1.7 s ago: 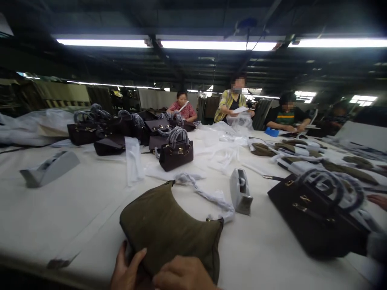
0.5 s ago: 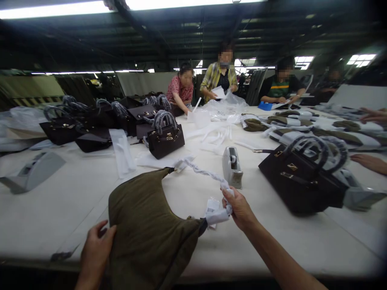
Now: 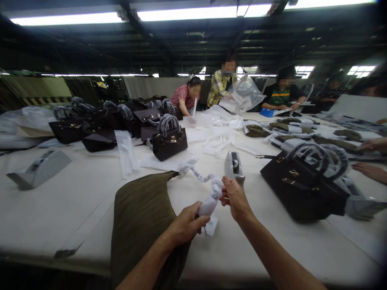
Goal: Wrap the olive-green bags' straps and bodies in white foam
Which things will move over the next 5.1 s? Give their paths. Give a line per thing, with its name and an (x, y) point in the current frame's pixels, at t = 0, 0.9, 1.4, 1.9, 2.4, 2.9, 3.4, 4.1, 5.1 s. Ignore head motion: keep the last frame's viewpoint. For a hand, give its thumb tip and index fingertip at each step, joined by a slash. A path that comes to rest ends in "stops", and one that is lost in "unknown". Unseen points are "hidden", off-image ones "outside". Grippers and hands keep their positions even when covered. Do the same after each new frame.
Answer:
olive-green shoulder bag with foam-wrapped strap: (145, 226) (143, 222) (127, 208) (170, 183) (169, 184) (209, 207) (202, 208) (192, 219) (191, 209)
left hand: (212, 218)/(210, 220) (206, 262)/(203, 263) (153, 256)/(144, 256) (151, 207)/(156, 196) (145, 288)/outside (128, 218)/(141, 219) (133, 219)/(139, 218) (127, 224)/(137, 220) (137, 215)/(139, 204)
right hand: (225, 177)/(223, 181) (213, 217)/(208, 217) (214, 210)/(210, 209) (213, 239)/(205, 228) (184, 207)/(184, 208) (200, 235)/(196, 233) (176, 220)/(178, 213) (144, 260)/(153, 256) (143, 209)/(145, 208)

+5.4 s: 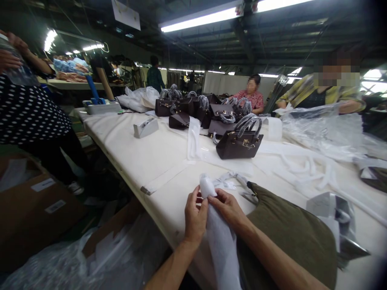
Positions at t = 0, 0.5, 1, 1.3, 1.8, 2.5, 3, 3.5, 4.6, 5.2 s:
olive-green shoulder bag with foam-wrapped strap: (287, 240) (292, 247) (292, 247) (296, 248) (293, 250) (290, 255) (292, 253) (293, 254) (291, 254) (290, 256)
left hand: (207, 199)/(202, 187) (207, 198)/(209, 192) (207, 200)/(209, 196) (205, 202)/(207, 197) (203, 205)/(204, 204) (200, 212)/(203, 208) (201, 211)/(205, 212) (205, 213)/(207, 216) (198, 213)/(199, 214) (205, 213)/(202, 201)
right hand: (210, 197)/(206, 194) (210, 197)/(209, 200) (209, 197)/(210, 205) (209, 204)/(210, 209) (207, 205)/(209, 209) (202, 214)/(203, 210) (204, 215)/(205, 208) (207, 216)/(203, 206) stops

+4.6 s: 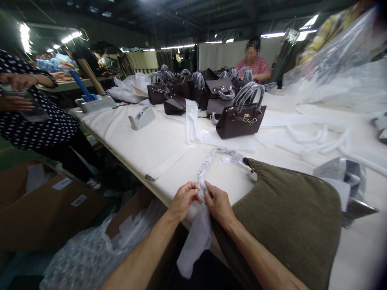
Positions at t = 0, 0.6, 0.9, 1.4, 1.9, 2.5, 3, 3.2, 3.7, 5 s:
olive-green shoulder bag with foam-wrapped strap: (290, 219) (289, 220) (291, 215) (269, 208) (284, 210) (285, 216) (286, 221) (289, 224) (272, 223) (263, 209)
left hand: (198, 192)/(200, 193) (204, 191)/(201, 180) (201, 195)/(202, 188) (203, 196)/(206, 192) (196, 191)/(199, 187) (195, 183)/(199, 179) (205, 201)/(210, 202) (197, 205)/(207, 202) (201, 209)/(200, 196) (194, 182)/(201, 178)
right hand: (206, 193)/(201, 183) (204, 191)/(201, 184) (201, 194)/(198, 192) (201, 195)/(199, 191) (198, 191)/(194, 184) (206, 184)/(204, 179) (220, 172)/(222, 174) (252, 148)/(254, 150) (259, 165)/(257, 157) (209, 196)/(211, 201)

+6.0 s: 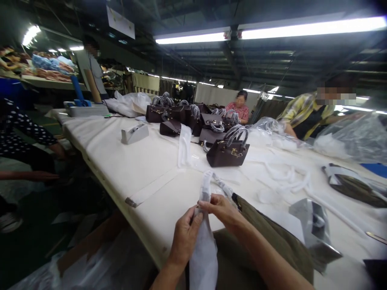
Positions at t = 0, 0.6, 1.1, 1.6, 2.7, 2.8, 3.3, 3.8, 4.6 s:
olive-green shoulder bag with foam-wrapped strap: (266, 248) (269, 250) (269, 247) (268, 244) (268, 251) (269, 251) (271, 255) (262, 257) (260, 263)
small white foam sheet: hidden hidden hidden (266, 182) (205, 209) (206, 208) (205, 210) stops
left hand: (202, 214)/(205, 206) (201, 213)/(198, 211) unknown
right hand: (200, 201)/(198, 206) (202, 203)/(209, 210) (247, 178)/(252, 178) (265, 182)/(263, 182) (209, 214)/(206, 209) (209, 215)/(207, 210) (211, 212)/(208, 210) (227, 227)/(217, 225) (213, 218)/(199, 193)

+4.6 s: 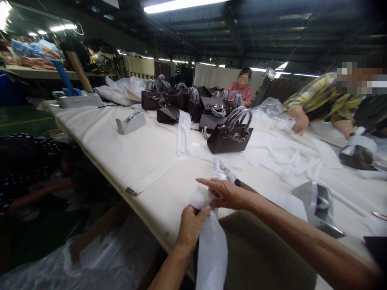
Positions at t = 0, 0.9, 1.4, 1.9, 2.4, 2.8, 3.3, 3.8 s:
olive-green shoulder bag with foam-wrapped strap: (263, 250) (269, 252) (273, 241) (276, 247) (279, 250) (280, 251) (288, 247) (289, 251)
small white foam sheet: (203, 198) (205, 204) (205, 205) (210, 209) (213, 213) (217, 212) (220, 208) (220, 209)
left hand: (211, 207)/(209, 206) (215, 210)/(214, 210) (214, 211)/(214, 210) (213, 217)/(213, 214) (210, 222)/(212, 207) (212, 224)/(219, 207) (213, 218)/(218, 204) (221, 211)/(218, 207)
right hand: (214, 206)/(198, 182) (211, 204)/(220, 206) (216, 202)/(216, 205) (215, 203)/(215, 207) (214, 207)/(216, 210) (216, 208)/(215, 204) (224, 203)/(227, 210) (223, 205)/(229, 209)

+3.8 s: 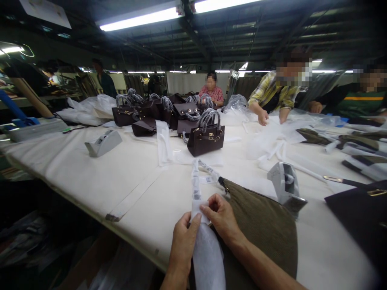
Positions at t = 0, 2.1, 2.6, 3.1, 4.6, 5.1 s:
olive-green shoulder bag with foam-wrapped strap: (260, 232) hidden (253, 242) (243, 239) (245, 222) (247, 225)
small white foam sheet: (200, 211) hidden (196, 212) (192, 212) (197, 218) (203, 214)
piece of clear tape: hidden (300, 210) (214, 209) (196, 209) hidden hidden
right hand: (202, 206)/(209, 208) (300, 210)/(306, 215) (219, 211)/(225, 216) (197, 211)/(206, 212) (201, 206)/(200, 211) (200, 206)/(199, 208)

